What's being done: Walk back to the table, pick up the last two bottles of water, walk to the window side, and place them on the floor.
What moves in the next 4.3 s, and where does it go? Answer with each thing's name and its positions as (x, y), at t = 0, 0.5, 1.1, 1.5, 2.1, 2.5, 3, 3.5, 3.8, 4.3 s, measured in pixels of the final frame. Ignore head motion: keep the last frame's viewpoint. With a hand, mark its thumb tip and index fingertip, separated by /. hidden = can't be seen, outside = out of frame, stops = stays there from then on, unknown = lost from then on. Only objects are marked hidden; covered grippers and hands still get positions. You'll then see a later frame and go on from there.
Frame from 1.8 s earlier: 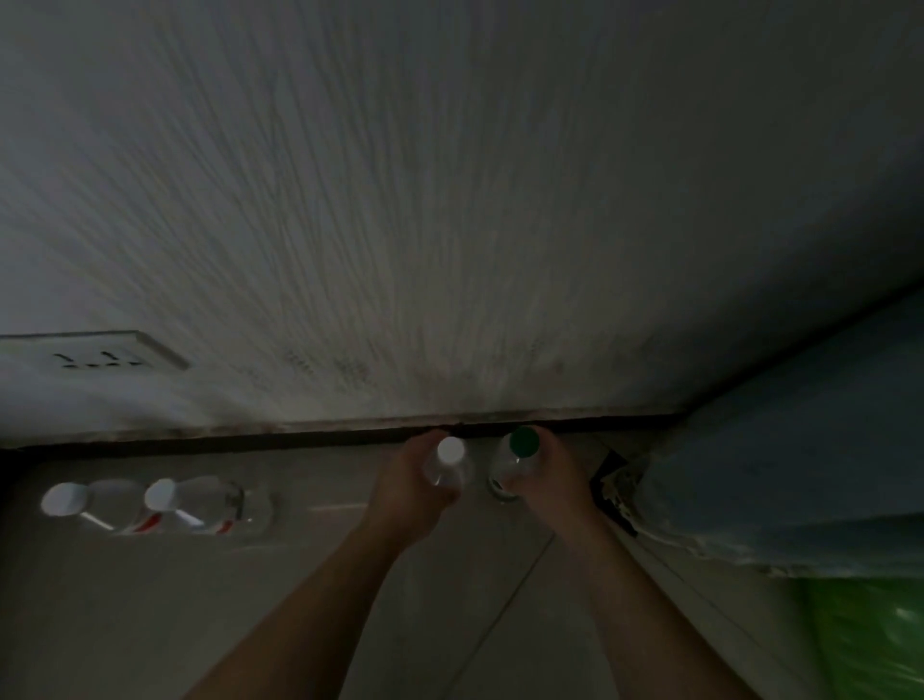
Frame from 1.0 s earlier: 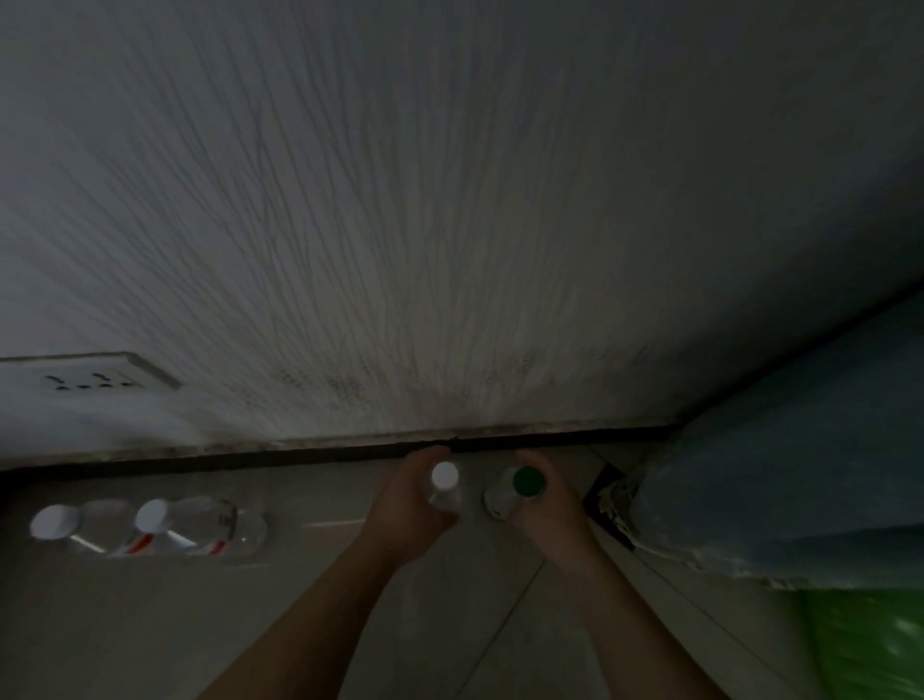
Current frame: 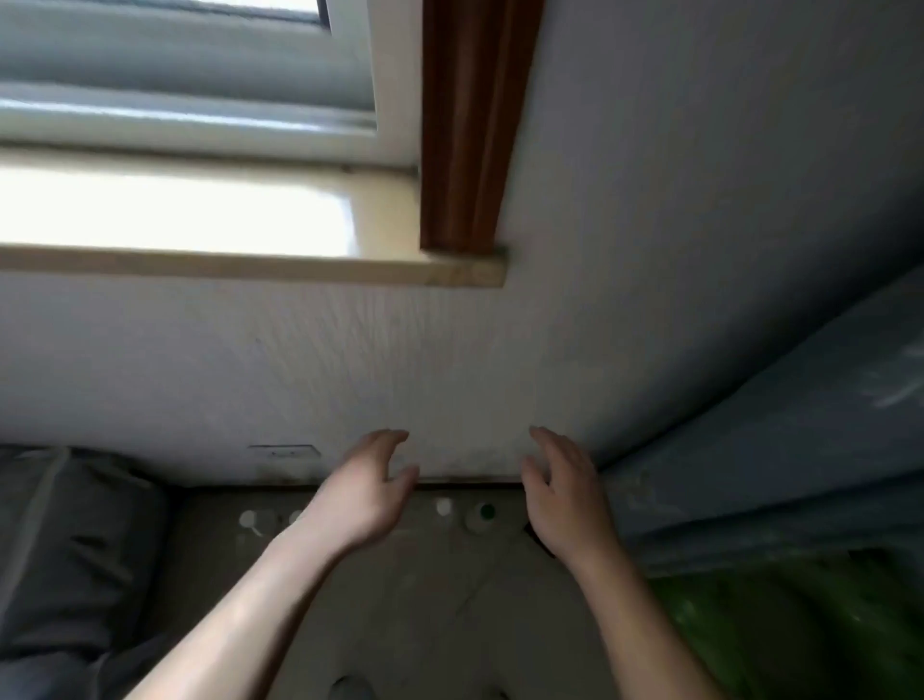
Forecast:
left hand: (414, 461)/(405, 425) (403, 355)/(393, 310) unknown
right hand: (525, 455)/(532, 428) (670, 392)/(632, 350) unknown

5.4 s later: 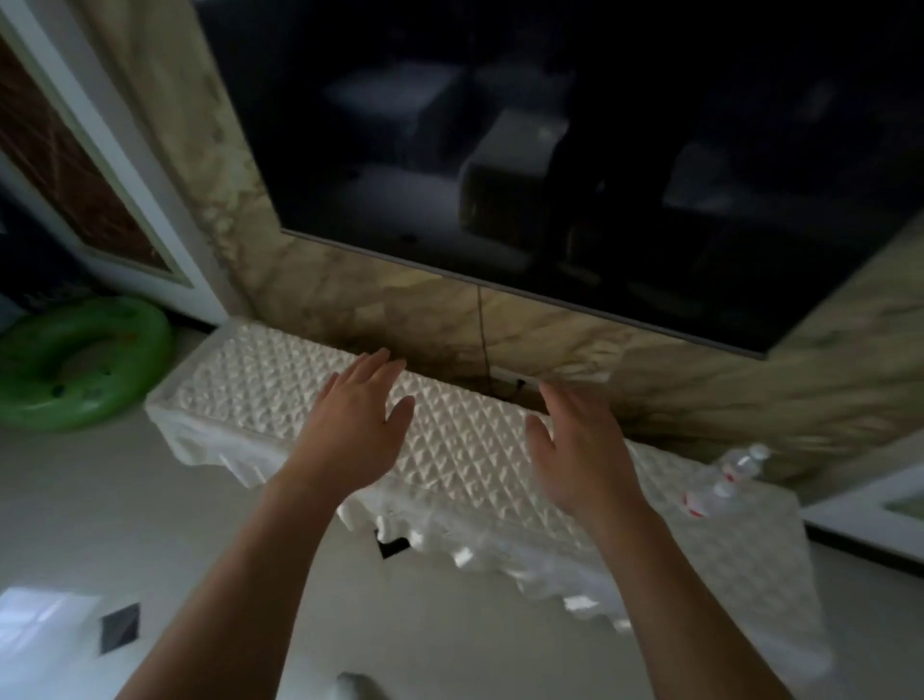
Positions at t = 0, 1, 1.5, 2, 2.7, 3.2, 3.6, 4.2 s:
left hand: (412, 392)/(402, 352) (767, 364)/(740, 335) (870, 354)/(833, 325) outside outside/(879, 456) (853, 480)/(781, 456) (766, 501)/(707, 476) (738, 511)/(706, 489)
right hand: (530, 413)/(541, 377) (854, 389)/(842, 362) outside/(919, 348) outside outside (860, 450)/(830, 416) (787, 477)/(756, 431) (753, 481)/(741, 453)

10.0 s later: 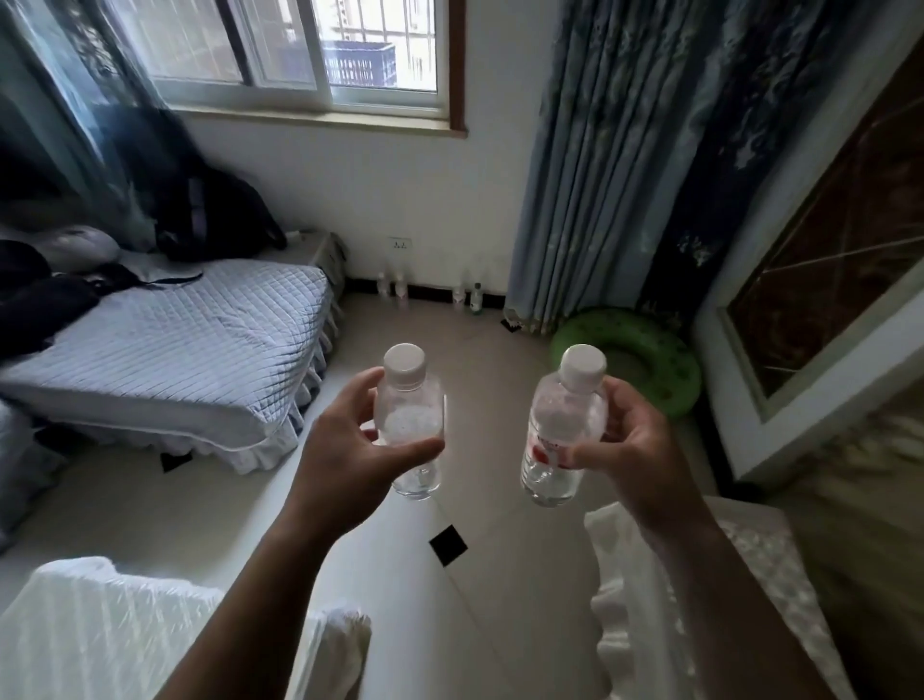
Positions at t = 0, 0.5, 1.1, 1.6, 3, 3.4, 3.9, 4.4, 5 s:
clear white-capped water bottle: (410, 421) (396, 266) (426, 184) (442, 139) (404, 138) (407, 178) (418, 248) (423, 287) (424, 294)
white-capped water bottle with red label: (563, 426) (481, 252) (490, 172) (497, 126) (430, 139) (429, 177) (435, 249) (438, 291) (440, 294)
left hand: (443, 447)/(405, 375) (413, 262)/(389, 226) (439, 174)/(425, 153) (455, 131)/(442, 111) (409, 129)/(403, 117) (410, 170)/(405, 162) (422, 245)/(417, 235) (426, 284)/(424, 275) (427, 292)/(424, 283)
right hand: (551, 460)/(563, 384) (472, 265)/(483, 231) (485, 180)/(493, 158) (490, 134)/(498, 113) (426, 142)/(431, 129) (423, 179)/(429, 169) (432, 249)/(435, 240) (437, 289)/(439, 283) (437, 293)/(440, 286)

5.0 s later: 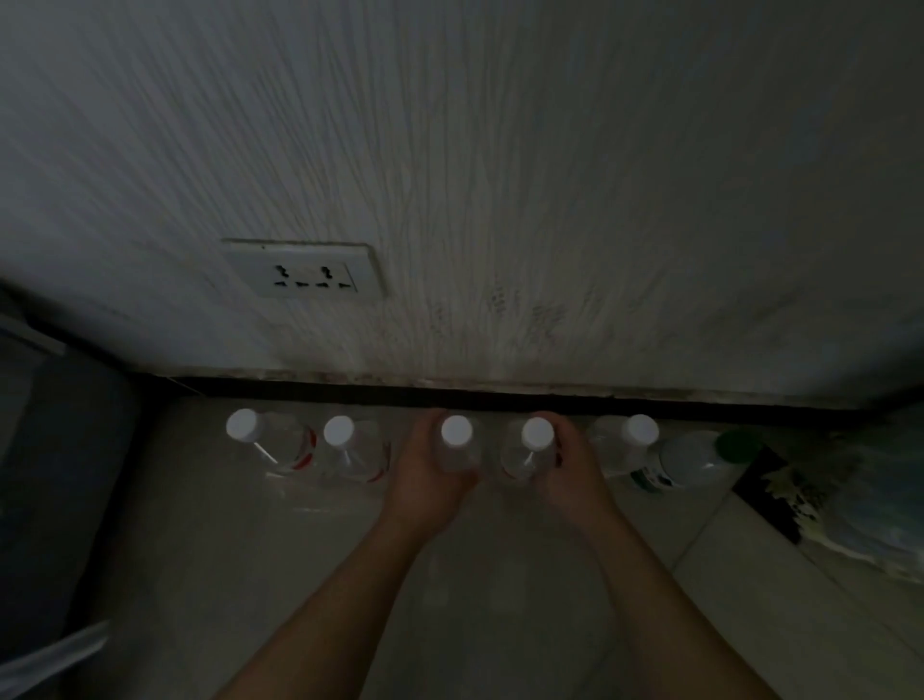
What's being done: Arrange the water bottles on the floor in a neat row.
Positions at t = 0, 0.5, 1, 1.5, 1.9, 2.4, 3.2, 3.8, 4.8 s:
white-capped water bottle with red label: (274, 439) (274, 439) (274, 439) (274, 439) (274, 439) (272, 450) (286, 428) (297, 416) (295, 423)
white-capped water bottle with red label: (355, 447) (355, 447) (355, 447) (355, 447) (355, 447) (342, 461) (342, 426) (348, 431) (351, 429)
left hand: (481, 472)/(459, 420) (485, 468)/(449, 389) (418, 427)/(384, 329) (234, 396)/(223, 348) (243, 422)/(245, 370) (251, 453)/(262, 415) (252, 407)/(282, 393) (305, 391)/(290, 359) (302, 413)/(295, 373)
right hand: (520, 454)/(527, 418) (528, 459)/(539, 390) (449, 440)/(445, 347) (278, 443)/(258, 361) (301, 450)/(270, 381) (330, 452)/(313, 405) (334, 404)/(327, 389) (341, 408)/(331, 389) (345, 412)/(335, 388)

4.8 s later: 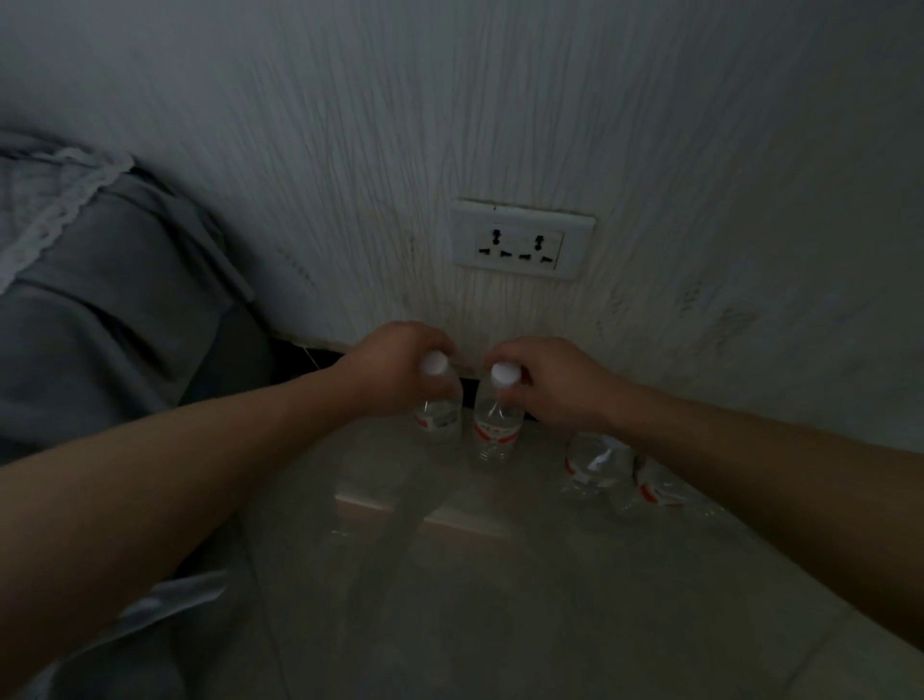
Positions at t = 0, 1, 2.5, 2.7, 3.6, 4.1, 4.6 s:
white-capped water bottle with red label: (666, 486) (666, 486) (666, 486) (666, 486) (666, 486) (666, 486) (680, 474)
white-capped water bottle with red label: (439, 400) (438, 409) (416, 375) (413, 376) (430, 391) stops
white-capped water bottle with red label: (498, 413) (498, 411) (459, 382) (459, 380) (476, 412) stops
left hand: (457, 387)/(448, 350) (444, 396)/(457, 363) (428, 353)/(425, 337) (422, 355)/(424, 330) (444, 363)/(441, 308) (562, 409)/(574, 333) (637, 452)/(652, 414)
right hand: (498, 394)/(488, 370) (500, 387)/(493, 375) (462, 358)/(461, 352) (460, 359)/(461, 346) (475, 375)/(484, 310) (625, 407)/(622, 341) (704, 466)/(684, 417)

